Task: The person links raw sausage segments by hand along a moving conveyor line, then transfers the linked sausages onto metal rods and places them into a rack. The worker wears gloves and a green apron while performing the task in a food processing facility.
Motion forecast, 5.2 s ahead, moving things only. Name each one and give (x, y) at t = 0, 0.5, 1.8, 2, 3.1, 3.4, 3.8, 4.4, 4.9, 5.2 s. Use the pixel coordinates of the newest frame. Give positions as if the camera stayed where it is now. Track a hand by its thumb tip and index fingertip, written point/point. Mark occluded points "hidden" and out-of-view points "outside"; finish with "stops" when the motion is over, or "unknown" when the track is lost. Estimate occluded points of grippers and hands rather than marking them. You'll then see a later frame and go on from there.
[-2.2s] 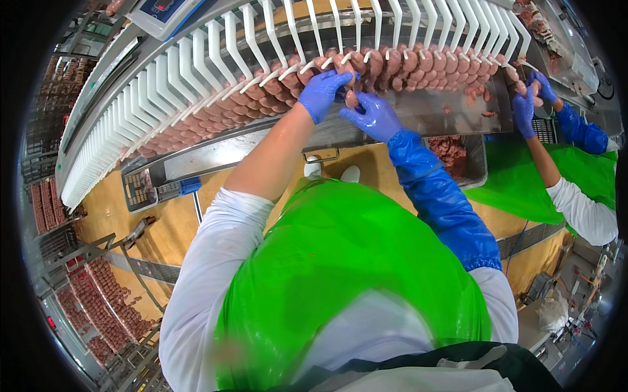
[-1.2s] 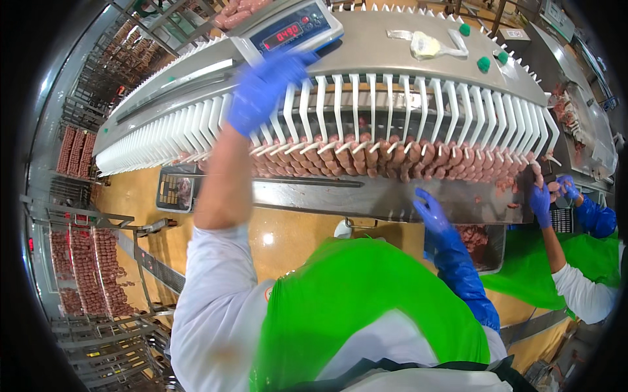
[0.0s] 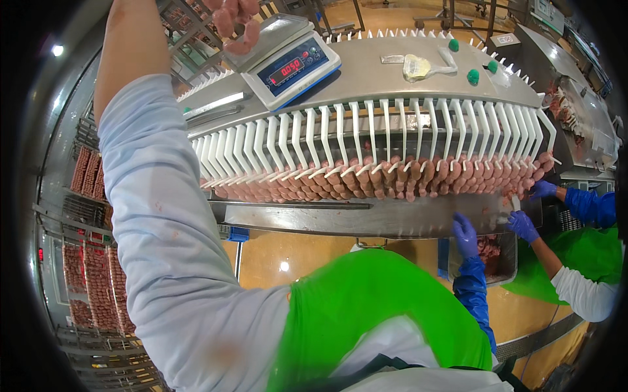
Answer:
short string of raw sausages: (234, 22) (287, 119) (391, 179) (387, 193) (429, 193) (430, 193) (430, 193) (417, 198) (422, 192) (421, 193)
right hand: (455, 225)/(456, 217) (399, 213)/(395, 184) (392, 155)/(389, 140) (425, 205)/(427, 192) (426, 208)/(427, 201) (437, 199)/(437, 196) (440, 199)/(438, 200) (426, 217)/(429, 206) (434, 219)/(431, 201) (434, 215)/(430, 209)

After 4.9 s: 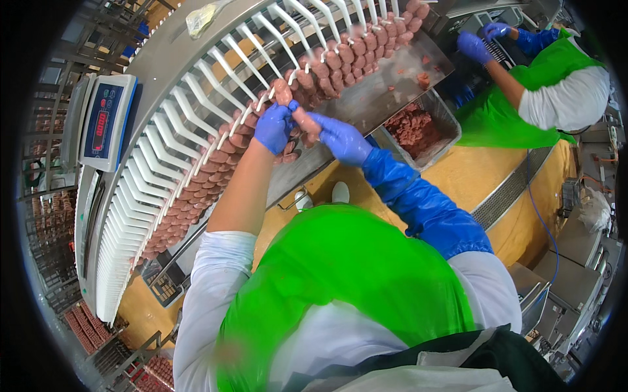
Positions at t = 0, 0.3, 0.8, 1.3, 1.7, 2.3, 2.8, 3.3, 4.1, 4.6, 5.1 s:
short string of raw sausages: (299, 118) (302, 119) (309, 118) (305, 122) (301, 115) (294, 133) (218, 204) stops
long looped chain of raw sausages: (206, 181) (206, 181) (206, 181) (206, 181) (206, 181) (206, 181) (206, 181) (177, 228) (149, 259) (141, 271) (154, 252)
left hand: (286, 101)/(293, 105) (300, 109)/(299, 110) (309, 110)/(306, 112) (305, 108)/(300, 112) (309, 112)/(305, 114) (296, 123)/(287, 127) (172, 252)/(174, 250) (139, 279)/(138, 275) (132, 302)/(131, 294) (138, 297)/(134, 288) (168, 264)/(158, 259)
right hand: (323, 137)/(307, 122) (324, 131)/(316, 129) (325, 144)/(317, 143) (323, 145)/(314, 143) (317, 139)/(315, 141) (305, 155)/(297, 149) (366, 166)/(364, 156) (296, 153)/(293, 140) (309, 182)/(309, 169) (305, 187)/(306, 173) (295, 209)/(300, 193)

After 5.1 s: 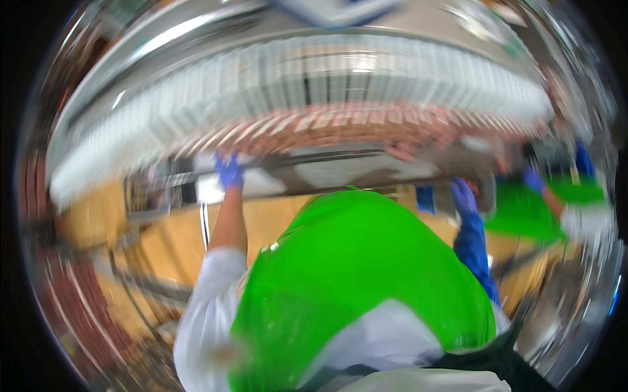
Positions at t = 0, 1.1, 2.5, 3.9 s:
short string of raw sausages: (402, 147) (402, 147) (410, 126) (401, 134)
long metal rod: (285, 164) (358, 202) (278, 183) (400, 171)
left hand: (241, 160)/(234, 146) (316, 218)/(310, 199) (231, 207)/(223, 204) (409, 124)/(407, 128)
right hand: (452, 186)/(454, 178) (441, 169)/(430, 164) (412, 148)/(412, 139) (400, 154)/(396, 152)

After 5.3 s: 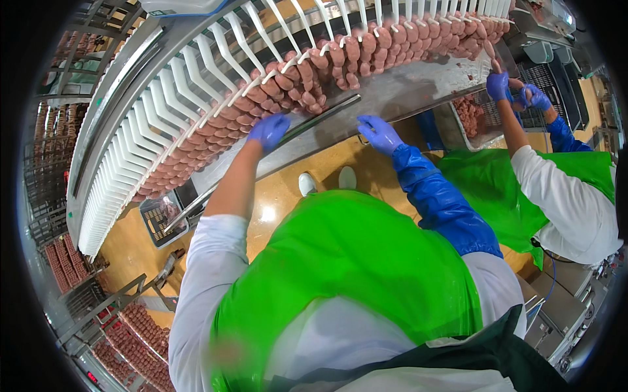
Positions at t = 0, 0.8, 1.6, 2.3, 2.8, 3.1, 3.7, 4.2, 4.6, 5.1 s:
short string of raw sausages: (312, 93) (309, 95) (309, 99) (300, 102) (307, 103) (306, 105) (301, 105) (300, 103) (298, 104) (290, 102)
long metal rod: (280, 140) (250, 162) (278, 146) stops
left hand: (290, 122)/(287, 116) (233, 181)/(231, 167) (303, 80)/(310, 83) (288, 97)/(296, 94) (288, 93)/(291, 88) (298, 95)/(298, 95) (294, 90)/(300, 90) (296, 95)/(298, 96) (288, 98)/(284, 98) (281, 117)/(280, 115)
right hand: (361, 128)/(361, 118) (316, 92)/(317, 82) (304, 125)/(310, 114) (319, 129)/(308, 116) (323, 119)/(313, 112) (321, 135)/(315, 132) (322, 129)/(311, 113) (314, 127)/(308, 123) (316, 131)/(297, 119) (446, 40)/(447, 34)

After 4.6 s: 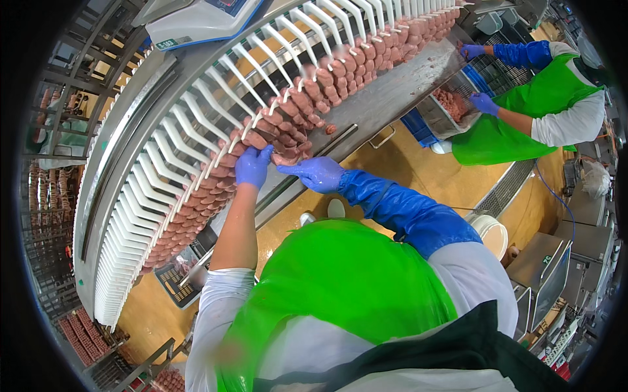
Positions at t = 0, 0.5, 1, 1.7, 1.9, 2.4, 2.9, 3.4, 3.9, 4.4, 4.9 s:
long metal rod: (269, 197) (269, 197) (269, 197) (269, 197) (269, 197) (269, 197) (269, 197) (223, 228) (214, 265) (183, 297) (170, 302)
left hand: (268, 148)/(264, 150) (266, 168)/(265, 166) (328, 121)/(327, 117) (388, 64)/(376, 45) (397, 63)/(381, 41) (380, 53)/(370, 51) (329, 175)/(316, 158) (251, 331)/(245, 330) (188, 312)/(193, 304) (144, 336)/(146, 330) (134, 341)/(136, 335)
right hand: (303, 174)/(282, 167) (401, 48)/(400, 42) (408, 46)/(397, 40) (392, 47)/(377, 45) (384, 49)/(377, 41) (376, 71)/(377, 55) (370, 120)/(364, 110) (255, 220)/(248, 208) (228, 277)/(228, 264) (189, 291)/(187, 277) (156, 309)/(151, 303)

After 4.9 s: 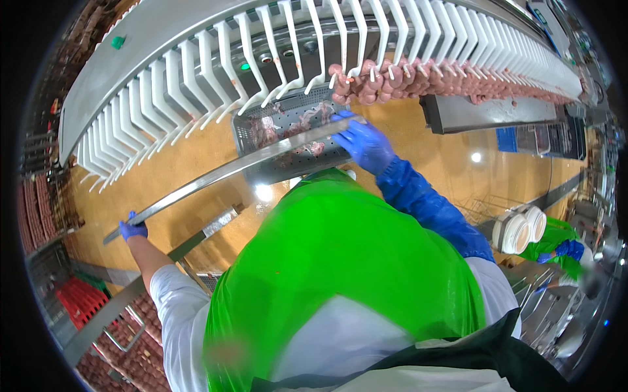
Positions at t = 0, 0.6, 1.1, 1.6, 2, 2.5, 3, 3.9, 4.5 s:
long metal rod: (231, 169) (212, 132) (253, 110) (307, 103) (456, 87) hidden hidden hidden hidden
long looped chain of raw sausages: (407, 83) (407, 83) (407, 83) (407, 83) (407, 83) (396, 81) (406, 78) (453, 82) (447, 88)
left hand: (118, 221)/(127, 210) (122, 176)/(136, 168) (183, 124)/(200, 116) (309, 70)/(331, 65) (331, 72)/(348, 64) (250, 93)/(261, 86) (290, 87)/(304, 80) (335, 84)/(339, 79) (306, 94)/(309, 89)
right hand: (344, 137)/(337, 124) (331, 87)/(323, 82) (338, 113)/(323, 110) (469, 126)/(461, 120) (488, 80)/(483, 72) (497, 79)/(492, 70) (496, 78)/(495, 71) (541, 94)/(536, 89) (527, 95)/(522, 92)

